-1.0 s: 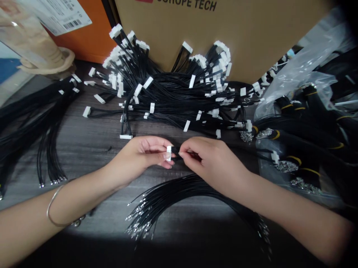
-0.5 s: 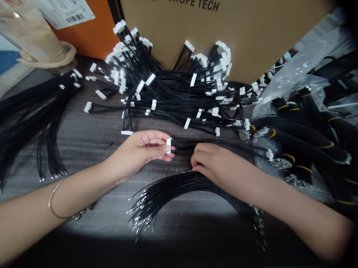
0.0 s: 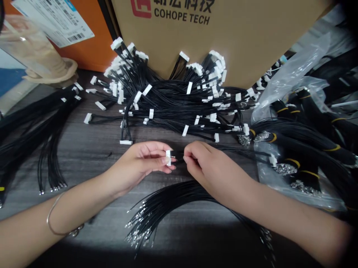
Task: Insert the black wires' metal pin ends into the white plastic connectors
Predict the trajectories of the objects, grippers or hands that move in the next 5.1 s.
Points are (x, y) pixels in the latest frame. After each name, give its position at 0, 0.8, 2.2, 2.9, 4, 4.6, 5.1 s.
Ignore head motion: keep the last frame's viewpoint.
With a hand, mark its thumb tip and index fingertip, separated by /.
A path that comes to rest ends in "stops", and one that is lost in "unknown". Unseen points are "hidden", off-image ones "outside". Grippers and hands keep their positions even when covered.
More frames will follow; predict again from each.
right hand: (191, 158)/(190, 162) (184, 186)/(176, 184) (191, 155)/(192, 160) (189, 157)/(191, 162) (182, 157)/(185, 166) (162, 195)/(164, 200) (166, 192)/(164, 192)

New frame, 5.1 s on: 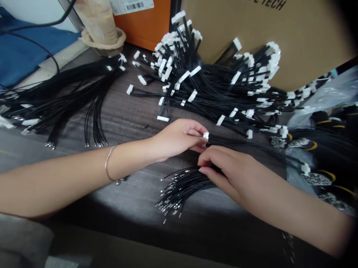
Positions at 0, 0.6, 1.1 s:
right hand: (204, 168)/(199, 168) (230, 149)/(226, 155) (226, 144)/(225, 151)

